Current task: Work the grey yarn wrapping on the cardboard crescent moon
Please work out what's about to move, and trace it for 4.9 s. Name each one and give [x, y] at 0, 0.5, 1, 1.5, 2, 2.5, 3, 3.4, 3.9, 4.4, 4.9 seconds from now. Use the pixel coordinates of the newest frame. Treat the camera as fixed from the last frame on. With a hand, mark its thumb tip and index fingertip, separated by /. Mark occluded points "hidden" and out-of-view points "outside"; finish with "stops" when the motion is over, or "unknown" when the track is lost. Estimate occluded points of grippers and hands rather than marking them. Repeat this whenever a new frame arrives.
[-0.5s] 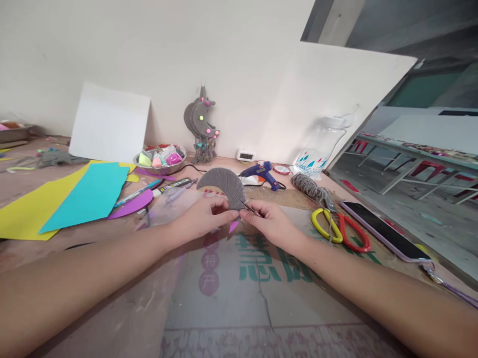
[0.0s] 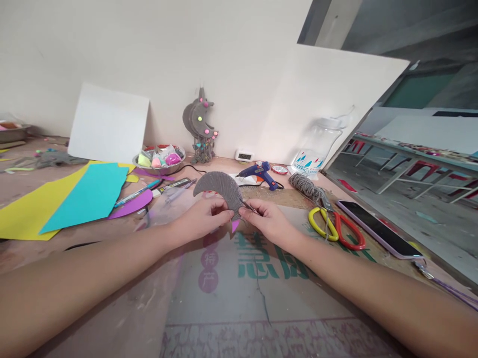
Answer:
small dark thread snips: [249, 207] [247, 209] [248, 207] [244, 215] [251, 200] [253, 209] [253, 207] [253, 207] [251, 212] [255, 203] [257, 203]
left hand: [234, 212]/[225, 224] [234, 202]/[223, 222] [233, 201]/[222, 221] [233, 203]/[221, 222] [234, 206]/[223, 224] [240, 216]/[221, 227] [235, 210]/[224, 225] [236, 211]/[221, 224] [238, 215]/[222, 226] [236, 213]/[221, 225] [238, 218]/[222, 226]
right hand: [238, 210]/[240, 218] [237, 212]/[246, 222] [248, 210]/[240, 203] [244, 219]/[241, 214] [247, 203]/[247, 205] [239, 212]/[244, 220] [240, 210]/[242, 218] [242, 210]/[241, 216] [240, 216]/[236, 220] [243, 208]/[245, 215] [243, 206]/[243, 210]

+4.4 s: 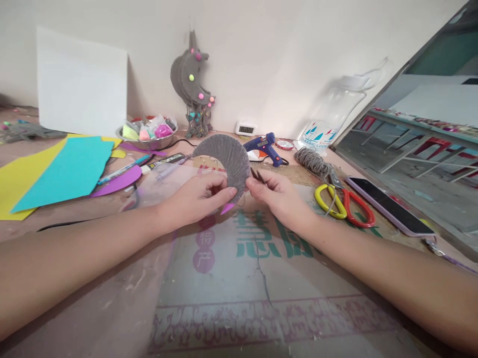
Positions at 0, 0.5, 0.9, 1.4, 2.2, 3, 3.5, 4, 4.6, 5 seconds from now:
small dark thread snips: [258, 177] [260, 178] [259, 176] [258, 174] [259, 192] [255, 195] stops
left hand: [235, 189]/[218, 202] [237, 195]/[219, 204] [237, 197]/[224, 203] [239, 198]/[218, 202] [234, 183]/[217, 198] [236, 191]/[216, 204] stops
right hand: [244, 183]/[246, 191] [244, 181]/[244, 186] [245, 181]/[257, 191] [244, 180]/[264, 196] [259, 193]/[249, 181] [255, 200]/[247, 190] [254, 201]/[247, 192] stops

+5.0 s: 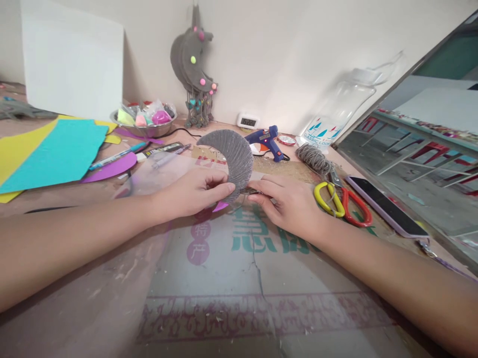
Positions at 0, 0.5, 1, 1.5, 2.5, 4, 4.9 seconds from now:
small dark thread snips: [253, 191] [253, 191] [253, 191] [252, 193] [255, 193] [275, 186] [265, 197]
right hand: [252, 196]/[247, 188] [254, 196]/[250, 191] [253, 196]/[248, 188] [252, 198]/[247, 190] [251, 199]/[248, 190] [253, 186]/[255, 182] [243, 199]/[241, 203]

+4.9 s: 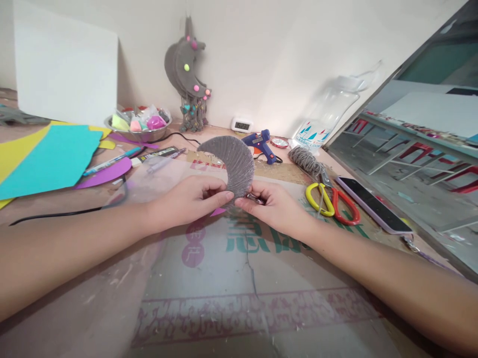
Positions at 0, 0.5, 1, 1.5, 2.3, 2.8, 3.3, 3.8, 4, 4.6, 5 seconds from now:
grey yarn-wrapped cardboard crescent moon: [237, 158] [234, 164] [232, 161] [232, 159] [233, 161] [236, 162] [237, 160] [237, 159] [237, 158] [234, 163] [233, 171]
small dark thread snips: [257, 199] [257, 198] [260, 191] [260, 193] [267, 185] [258, 196] [262, 190] [263, 190] [260, 192] [257, 197] [257, 196]
right hand: [236, 202]/[234, 205] [238, 202]/[236, 203] [241, 192]/[244, 202] [241, 194]/[242, 199] [247, 184]/[248, 194] [235, 199]/[234, 199] [241, 196]/[246, 203] [241, 196]/[244, 202] [239, 197]/[242, 203] [236, 200]/[244, 208] [236, 203]/[244, 211]

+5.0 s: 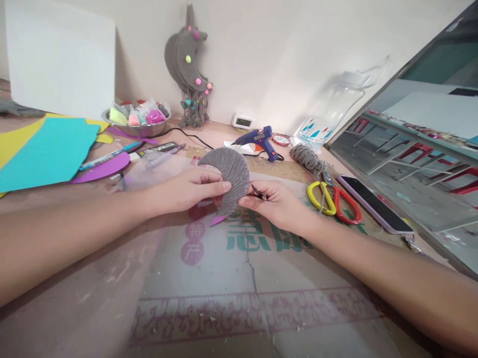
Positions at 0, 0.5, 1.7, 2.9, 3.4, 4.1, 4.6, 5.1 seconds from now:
grey yarn-wrapped cardboard crescent moon: [235, 167] [235, 168] [230, 148] [222, 146] [222, 145] [222, 146] [223, 145] [227, 150]
small dark thread snips: [258, 193] [259, 194] [259, 184] [258, 179] stops
left hand: [234, 187]/[216, 203] [235, 186]/[216, 201] [226, 184]/[233, 169] [225, 179]/[230, 166] [225, 180]/[224, 174] [223, 172]/[226, 173] [222, 178]/[227, 172] [229, 192]/[233, 175]
right hand: [237, 200]/[245, 208] [237, 200]/[246, 208] [241, 185]/[238, 185] [244, 181]/[239, 181] [244, 181]/[238, 183] [242, 183]/[238, 185] [242, 183]/[238, 186] [241, 181]/[242, 188]

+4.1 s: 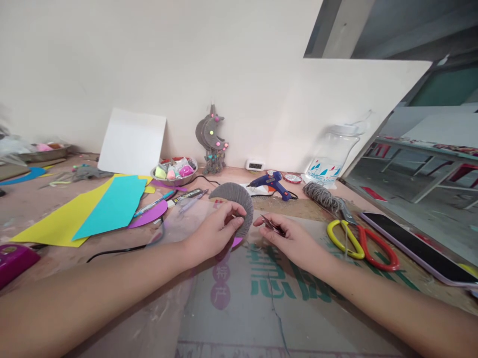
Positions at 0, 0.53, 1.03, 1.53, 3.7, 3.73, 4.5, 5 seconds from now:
grey yarn-wrapped cardboard crescent moon: [239, 196] [240, 195] [243, 199] [248, 201] [240, 199] [242, 198] [238, 199] [238, 199]
left hand: [241, 218]/[244, 218] [241, 223]/[244, 217] [248, 236]/[250, 220] [255, 232]/[238, 241] [248, 222]/[232, 234] stops
right hand: [259, 227]/[255, 228] [259, 227]/[255, 229] [257, 225]/[259, 232] [258, 234]/[264, 242] unknown

